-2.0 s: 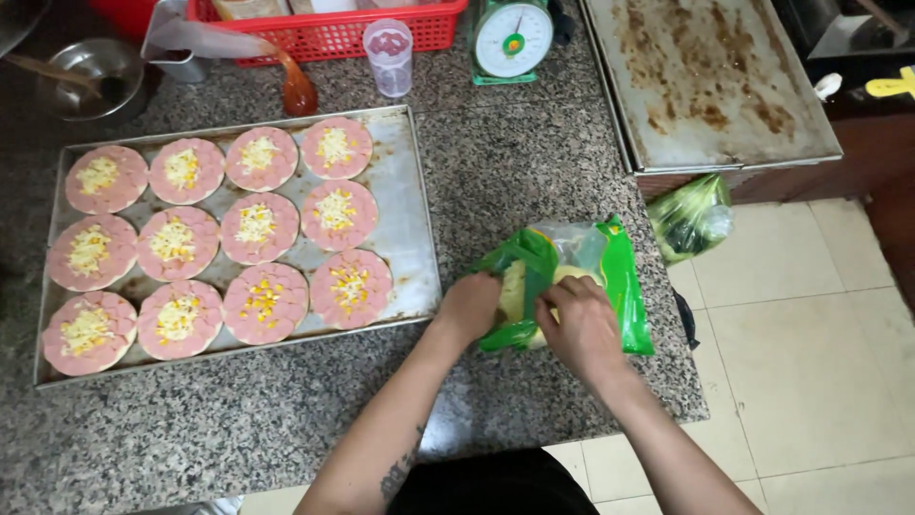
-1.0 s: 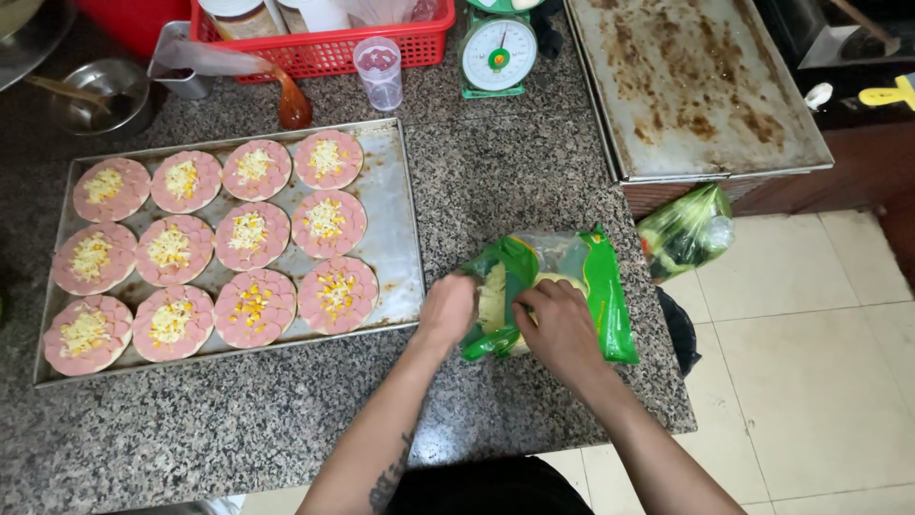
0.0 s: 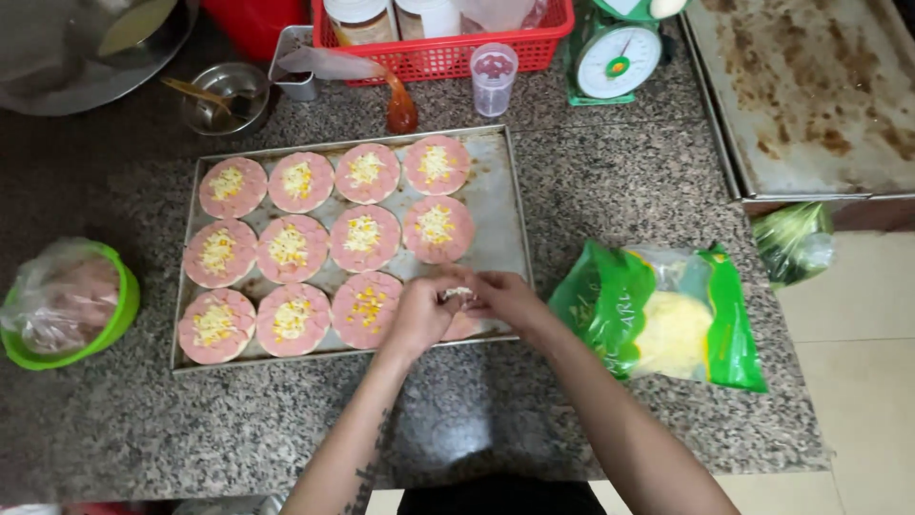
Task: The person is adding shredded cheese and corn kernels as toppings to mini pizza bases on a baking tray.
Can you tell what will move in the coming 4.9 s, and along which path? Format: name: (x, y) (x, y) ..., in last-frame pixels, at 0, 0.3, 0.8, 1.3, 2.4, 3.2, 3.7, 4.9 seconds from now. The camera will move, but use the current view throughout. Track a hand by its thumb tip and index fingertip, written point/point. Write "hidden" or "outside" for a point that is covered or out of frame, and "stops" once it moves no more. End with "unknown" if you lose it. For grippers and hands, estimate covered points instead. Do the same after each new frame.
green mozzarella cheese bag: (658, 315) (658, 315) (658, 315) (658, 315) (658, 315) (657, 308) (681, 316) (691, 327)
left hand: (469, 298)/(477, 284) (451, 295)/(458, 287) (446, 286)/(454, 280) (449, 284)/(453, 283) (438, 308)/(446, 296) (546, 302)/(555, 295) (616, 307)/(612, 298) (601, 321)/(599, 316)
right hand: (466, 280)/(471, 280) (462, 297)/(468, 290) (469, 300)/(469, 292) (467, 295)/(466, 286) (484, 258)/(470, 261) (650, 315)/(663, 281) (671, 315)/(681, 282) (630, 313)/(624, 297)

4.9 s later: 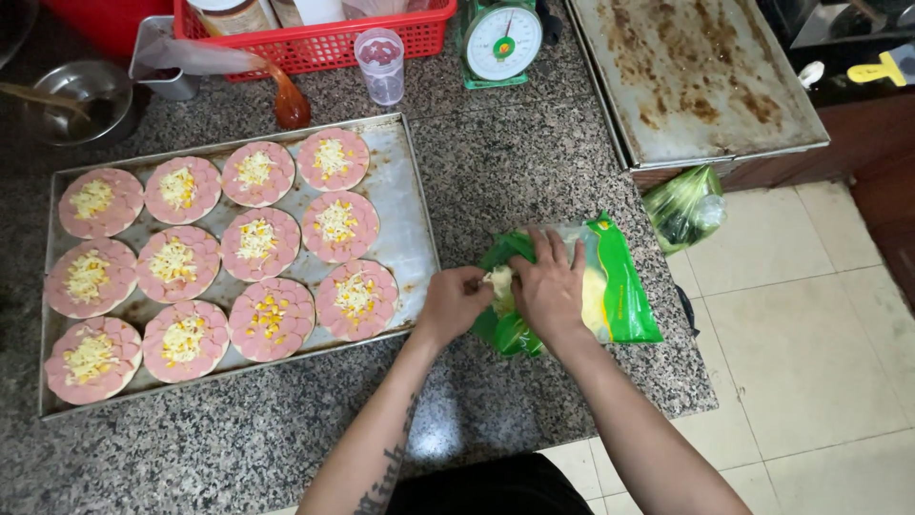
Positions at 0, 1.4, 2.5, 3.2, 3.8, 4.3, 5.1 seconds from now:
green mozzarella cheese bag: (572, 286) (561, 271) stops
clump of shredded cheese: (499, 280) (351, 279) (401, 280) (360, 295) (379, 280) (332, 290) (260, 304)
left hand: (491, 292)/(490, 287) (327, 284)/(337, 274) (327, 288)/(335, 284) (338, 288)/(342, 280) (321, 289)/(331, 284) (255, 298)/(263, 285) (241, 309)/(247, 299)
right hand: (518, 281)/(512, 265) (343, 268)/(361, 263) (392, 263)/(394, 262) (354, 276)/(364, 271) (373, 257)/(368, 261) (271, 297)/(289, 290) (272, 295)/(276, 292)

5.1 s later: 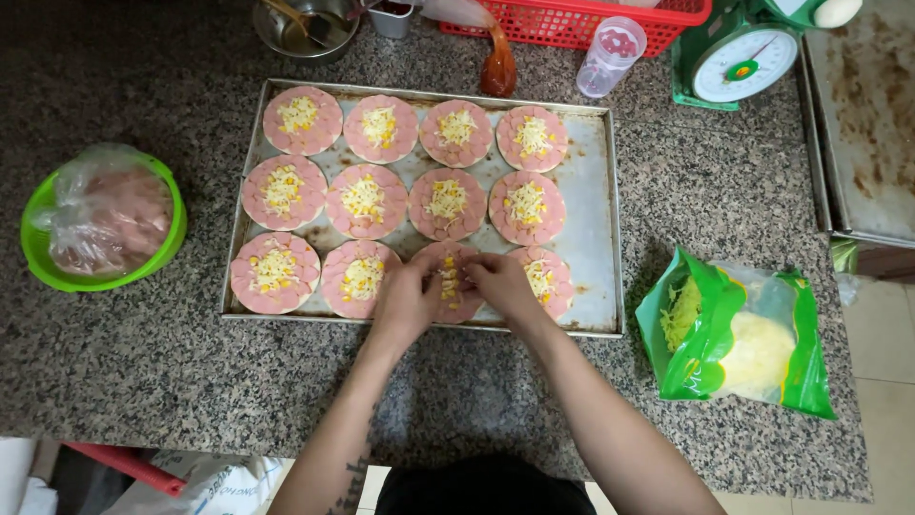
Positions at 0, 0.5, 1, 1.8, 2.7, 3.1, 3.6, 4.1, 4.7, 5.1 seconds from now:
left hand: (442, 282)/(444, 271) (445, 270)/(454, 262) (463, 281)/(468, 265) (447, 281)/(449, 271) (445, 276)/(451, 266) (426, 282)/(435, 278) (442, 281)/(451, 268) (435, 265)/(451, 255) (447, 266)/(458, 262) (427, 260)/(442, 255)
right hand: (462, 273)/(457, 269) (467, 266)/(460, 259) (457, 255)/(450, 253) (445, 282)/(444, 272) (449, 271)/(452, 269) (459, 284)/(457, 275) (452, 274)/(454, 267) (463, 282)/(456, 268) (470, 283)/(463, 269) (459, 272)/(453, 261)

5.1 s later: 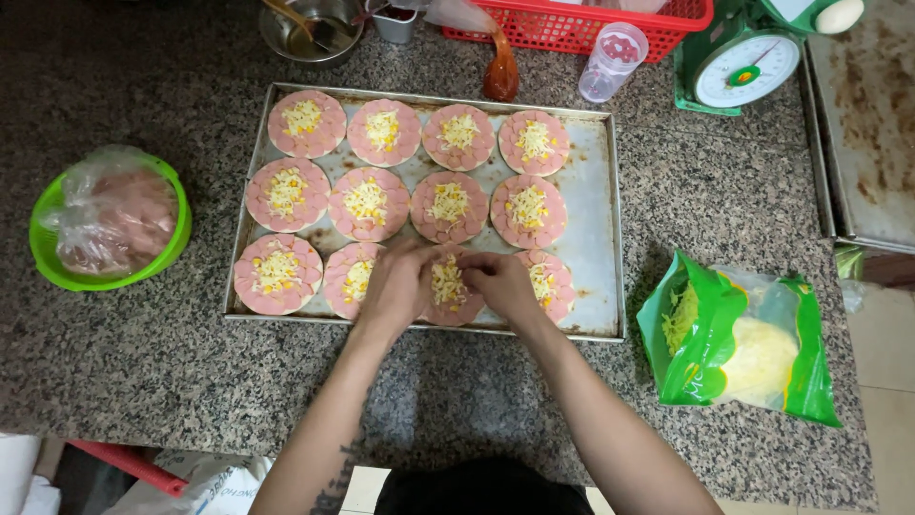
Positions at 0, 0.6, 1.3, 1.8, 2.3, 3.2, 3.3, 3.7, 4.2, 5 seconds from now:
green mozzarella cheese bag: (735, 338) (735, 338) (735, 338) (735, 338) (735, 338) (809, 384) (809, 379) (815, 383) (819, 384) (826, 382)
left hand: (433, 266)/(447, 262) (430, 279)/(444, 271) (442, 299)/(457, 254) (452, 306)/(476, 253) (412, 300)/(412, 257) (662, 350)/(659, 349) (659, 347)/(657, 350) (702, 355)/(705, 350) (666, 363)/(671, 354) (682, 337)/(681, 331)
right hand: (464, 278)/(459, 267) (477, 266)/(459, 256) (487, 239)/(463, 246) (491, 239)/(463, 248) (536, 256)/(526, 252) (768, 389)/(772, 329) (763, 387)/(764, 328) (756, 373)/(759, 321) (761, 380)/(757, 327) (722, 330)/(740, 304)

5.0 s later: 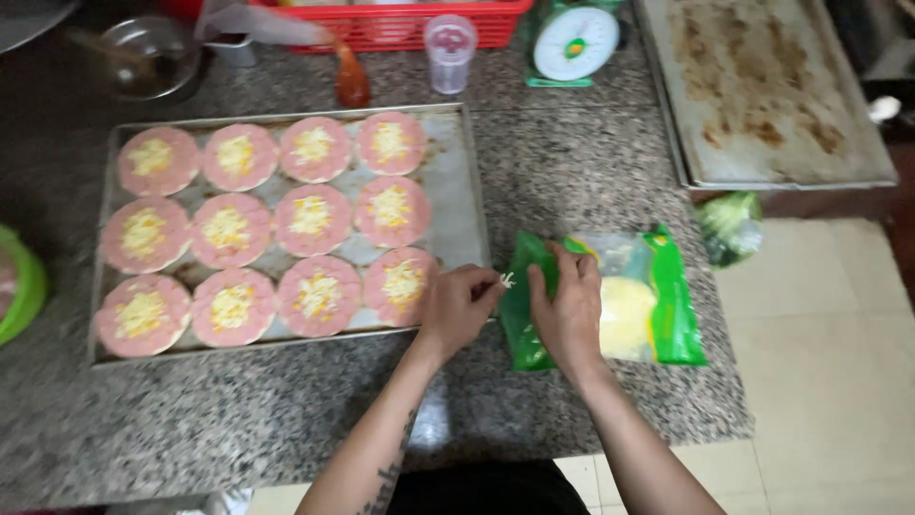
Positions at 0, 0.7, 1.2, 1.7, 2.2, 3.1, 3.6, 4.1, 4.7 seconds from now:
green mozzarella cheese bag: (600, 302) (547, 292) (547, 292) (547, 292) (547, 292) (602, 319) (726, 297) outside outside
pinch of shredded cheese: (506, 280) (301, 299) (302, 287) (302, 287) hidden hidden hidden hidden hidden
left hand: (497, 289)/(499, 285) (288, 306)/(295, 302) (284, 283)/(302, 267) (274, 301)/(289, 283) (338, 323)/(344, 277) (532, 378)/(525, 354) (641, 320)/(633, 327) (686, 245)/(679, 237) (828, 212)/(818, 217)
right hand: (529, 275)/(543, 248) (322, 298)/(329, 294) (327, 299)/(323, 292) (322, 272)/(315, 266) (353, 266)/(339, 273) (528, 235)/(523, 237) (709, 163)/(702, 168) (869, 192)/(856, 201) (852, 207)/(855, 197)

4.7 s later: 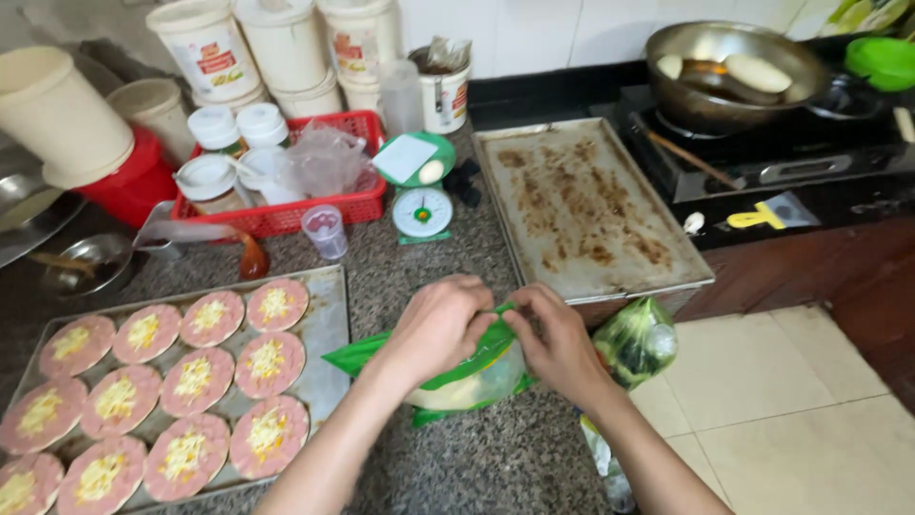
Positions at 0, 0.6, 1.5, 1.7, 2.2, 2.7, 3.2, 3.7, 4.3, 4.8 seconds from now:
green mozzarella cheese bag: (455, 366) (445, 374) (436, 384) (436, 378) (426, 376) (418, 380) (412, 386) (399, 391) (402, 400) (377, 440)
left hand: (488, 320)/(480, 325) (478, 313)/(472, 319) (459, 324)/(451, 334) (446, 327)/(437, 338) (419, 328)/(412, 340) (403, 336)/(397, 349) (389, 347)/(386, 361) (368, 356)/(356, 373) (390, 363)/(385, 374) (372, 417)/(357, 364)
right hand: (507, 314)/(505, 306) (498, 311)/(496, 302) (478, 318)/(483, 321) (482, 316)/(489, 322) (457, 317)/(466, 320) (438, 323)/(445, 326) (412, 336)/(421, 343) (418, 335)/(435, 339) (452, 342)/(457, 342) (417, 386)/(416, 374)

